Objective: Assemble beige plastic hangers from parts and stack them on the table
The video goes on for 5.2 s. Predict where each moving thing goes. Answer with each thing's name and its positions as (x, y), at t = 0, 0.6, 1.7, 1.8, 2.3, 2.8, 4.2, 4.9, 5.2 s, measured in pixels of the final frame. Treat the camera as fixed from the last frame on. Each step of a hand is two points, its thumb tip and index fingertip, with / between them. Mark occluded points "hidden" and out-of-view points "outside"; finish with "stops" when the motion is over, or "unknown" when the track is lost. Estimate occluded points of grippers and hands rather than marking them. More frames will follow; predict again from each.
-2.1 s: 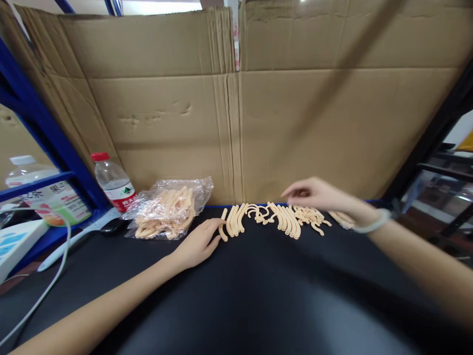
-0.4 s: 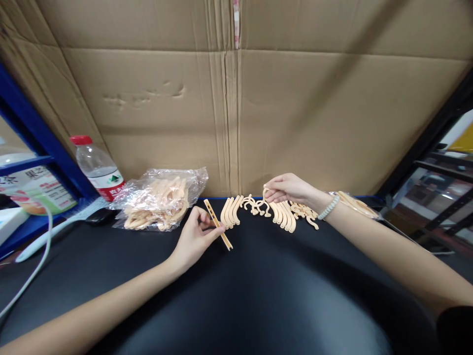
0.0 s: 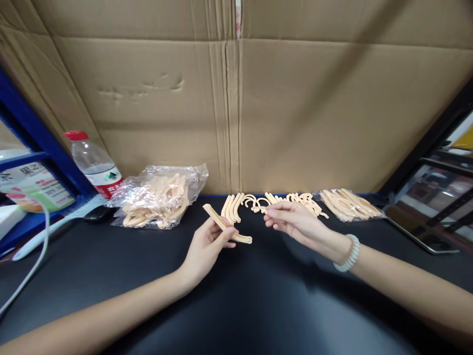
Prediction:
beige hanger arm: (225, 228) (231, 229) (231, 239) (232, 243) (227, 236) (227, 227) (222, 220) (223, 229) (224, 228)
beige hanger hook: (269, 210) (266, 214) (262, 222) (261, 222) (262, 219) (260, 217) (250, 215) (242, 229) (244, 228)
beige hanger arm: (292, 212) (292, 212) (292, 212) (292, 212) (292, 212) (292, 212) (291, 208) (275, 213) (277, 217)
left hand: (237, 227)/(231, 226) (253, 238)/(245, 233) (252, 242)/(249, 242) (252, 243)/(248, 244) (255, 244)/(246, 244) (254, 240)/(245, 239) (252, 236)/(248, 235) (253, 240)/(249, 239) (253, 241)/(250, 240)
right hand: (267, 210)/(266, 210) (264, 222)/(263, 213) (259, 237)/(258, 241) (259, 236)/(258, 240) (257, 239)/(258, 242) (255, 241)/(256, 242) (283, 189)/(279, 191) (261, 232)/(260, 228) (258, 237)/(258, 233)

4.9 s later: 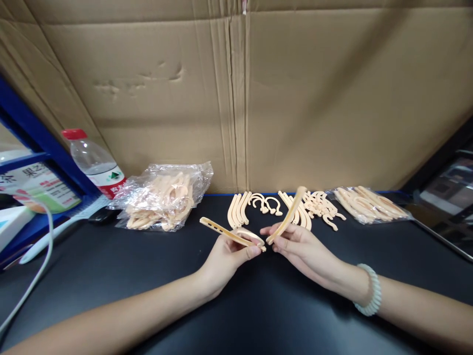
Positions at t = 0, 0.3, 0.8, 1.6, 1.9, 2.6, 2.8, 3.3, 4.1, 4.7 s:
beige hanger arm: (231, 235) (231, 234) (235, 234) (231, 229) (223, 228) (243, 257) (243, 255) (243, 247) (240, 245) (241, 242)
beige hanger hook: (251, 235) (254, 235) (255, 236) (256, 224) (266, 221) (270, 224) (267, 225) (265, 220) stops
beige hanger arm: (289, 217) (291, 222) (284, 225) (288, 227) (282, 237) (295, 251) (292, 250) (294, 244) (292, 241) (293, 239)
left hand: (265, 248)/(260, 246) (265, 249)/(261, 248) (267, 255)/(262, 254) (263, 245)/(257, 244) (251, 237)/(246, 237) (234, 257)/(238, 259) (234, 256)/(238, 257) (229, 249)/(240, 247) (222, 243)/(229, 240) (222, 241)/(226, 239)
right hand: (273, 239)/(271, 233) (270, 244)/(269, 239) (269, 249)/(268, 243) (263, 249)/(265, 243) (285, 233)/(286, 229) (310, 239)/(312, 238) (308, 242)/(311, 244) (309, 239)/(314, 242) (318, 236)/(314, 236) (318, 237)/(316, 238)

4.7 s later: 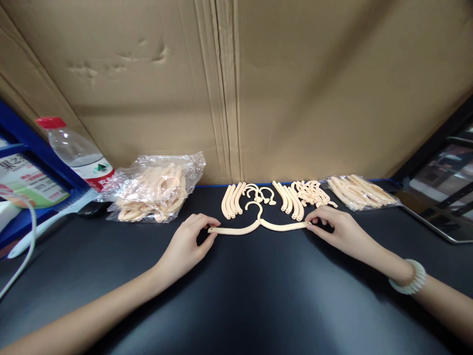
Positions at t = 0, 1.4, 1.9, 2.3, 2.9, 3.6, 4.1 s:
beige hanger hook: hidden hidden hidden hidden (264, 193) (256, 188) (283, 199)
left hand: (215, 231)/(219, 228) (214, 228)/(218, 224) (213, 228)/(217, 223) (212, 225)/(214, 219) (231, 198)/(227, 189) (228, 194)/(227, 188) (228, 194)/(225, 187)
right hand: (308, 224)/(307, 225) (307, 220)/(304, 220) (310, 224)/(306, 219) (315, 219)/(312, 218) (268, 198)/(265, 196) (260, 188)/(257, 190) (284, 199)/(281, 197)

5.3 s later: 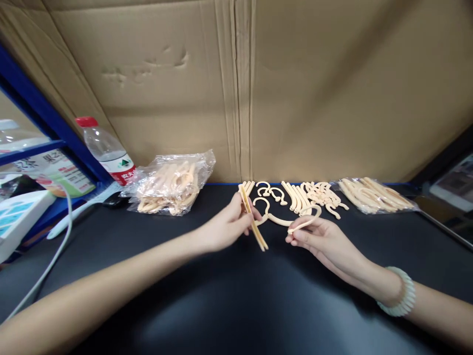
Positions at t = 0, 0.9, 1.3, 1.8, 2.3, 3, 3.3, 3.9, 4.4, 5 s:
beige hanger arm: (252, 222) (262, 241) (263, 244) (259, 236) (256, 237) (242, 228) (236, 237) (233, 237) (237, 228) (241, 232)
beige hanger hook: (310, 218) (300, 224) (299, 224) (300, 223) (291, 224) (297, 229) (287, 251) (285, 265) (284, 213) (279, 218)
beige hanger arm: (305, 198) (305, 198) (305, 198) (305, 198) (305, 198) (305, 191) (305, 193) (287, 192) (283, 196) (303, 212)
left hand: (256, 214)/(254, 210) (263, 244)/(263, 238) (266, 247)/(270, 247) (267, 235)/(254, 229) (282, 255)/(272, 239) (276, 242)/(274, 237) (274, 245)/(274, 236) (275, 244)/(270, 239) (272, 236)/(269, 233) (281, 248)/(276, 248)
right hand: (293, 233)/(293, 229) (292, 239)/(292, 244) (288, 240)/(291, 245) (291, 237)/(292, 244) (293, 231)/(287, 231) (293, 207)/(286, 205) (294, 203)/(289, 207) (300, 211)/(295, 209) (295, 221)/(293, 204) (288, 235)/(284, 232)

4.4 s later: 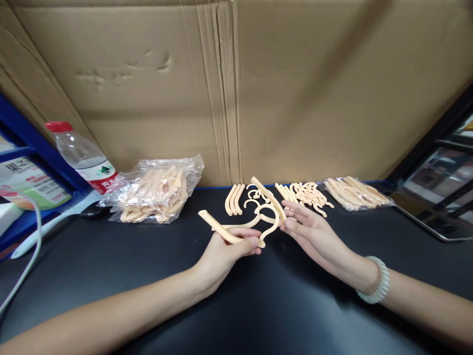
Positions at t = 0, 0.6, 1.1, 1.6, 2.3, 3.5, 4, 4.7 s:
beige hanger arm: (226, 234) (231, 237) (230, 237) (231, 236) (230, 241) (243, 246) (240, 241) (241, 231)
beige hanger hook: (273, 216) (268, 221) (266, 227) (266, 231) (266, 234) (257, 220) (257, 210) (260, 208)
beige hanger arm: (271, 199) (290, 214) (282, 224) (284, 228) (289, 233) (294, 237) (290, 238) (285, 228)
left hand: (262, 240)/(259, 236) (270, 251)/(266, 251) (267, 256)/(264, 250) (268, 260)/(266, 254) (269, 257)/(266, 254) (235, 240)/(230, 243) (230, 235)/(221, 244) (230, 230)/(232, 231)
right hand: (284, 223)/(282, 206) (276, 237)/(273, 235) (270, 253)/(269, 243) (269, 256)/(269, 247) (269, 260)/(270, 251) (301, 237)/(308, 231) (297, 239)/(302, 238) (297, 225)/(290, 222)

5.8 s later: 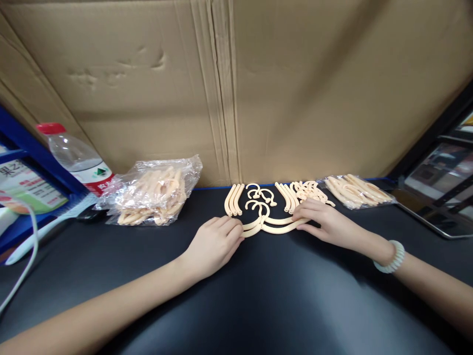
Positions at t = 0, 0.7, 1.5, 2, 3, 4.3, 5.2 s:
beige hanger arm: (226, 200) (226, 200) (226, 200) (226, 200) (223, 197) (246, 251) (238, 245)
beige hanger hook: (268, 193) (268, 193) (268, 193) (268, 193) (269, 193) (262, 244) (284, 220)
left hand: (242, 235)/(242, 235) (241, 236)/(243, 233) (225, 241)/(243, 232) (219, 211)/(227, 205) (221, 201)/(227, 190) (257, 244)/(249, 245) (253, 246)/(242, 238)
right hand: (297, 225)/(294, 226) (310, 203)/(308, 208) (300, 226)/(296, 224) (304, 204)/(300, 208) (274, 201)/(276, 204) (276, 248)/(275, 251) (277, 233)/(282, 232)

